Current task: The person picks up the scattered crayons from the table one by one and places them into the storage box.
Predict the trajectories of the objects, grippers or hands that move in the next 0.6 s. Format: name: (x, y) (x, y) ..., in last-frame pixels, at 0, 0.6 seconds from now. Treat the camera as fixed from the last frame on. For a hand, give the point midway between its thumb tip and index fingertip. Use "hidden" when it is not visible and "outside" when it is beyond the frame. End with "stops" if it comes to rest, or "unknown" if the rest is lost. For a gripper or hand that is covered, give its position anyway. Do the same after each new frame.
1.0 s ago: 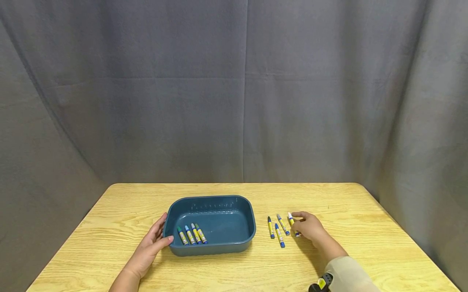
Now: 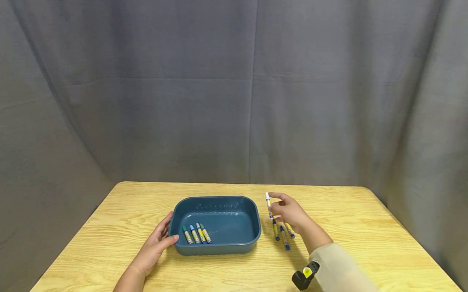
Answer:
white crayon: (269, 206) (238, 206)
right hand: (269, 198) (238, 198)

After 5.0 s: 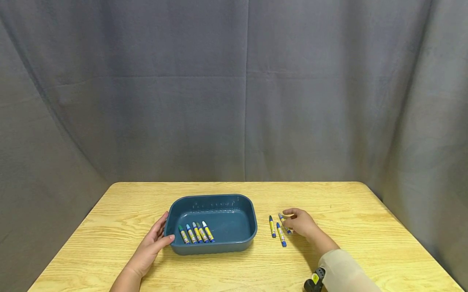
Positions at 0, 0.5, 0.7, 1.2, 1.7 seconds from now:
gray crayon: (284, 224) (284, 223) (285, 223) (280, 212) (263, 201)
right hand: (281, 214) (281, 216) (281, 215) (277, 203) (262, 193)

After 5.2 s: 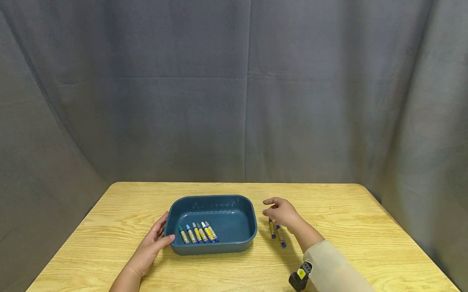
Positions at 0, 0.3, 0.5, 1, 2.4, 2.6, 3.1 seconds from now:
blue crayon: (281, 236) (281, 236) (281, 236) (281, 236) (261, 209) (251, 206) (230, 212)
right hand: (263, 205) (273, 213) (276, 218) (277, 224) (259, 198) (249, 197) (230, 203)

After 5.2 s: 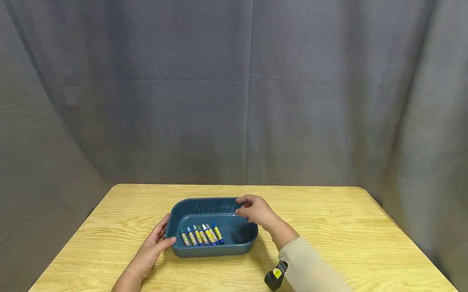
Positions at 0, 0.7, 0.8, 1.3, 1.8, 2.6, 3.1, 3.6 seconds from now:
dark navy crayon: (273, 229) (273, 229) (273, 229) (273, 230) (274, 230) (276, 221) (262, 210) (236, 208)
right hand: (237, 204) (264, 211) (266, 213) (271, 218) (270, 220) (272, 210) (260, 200) (234, 200)

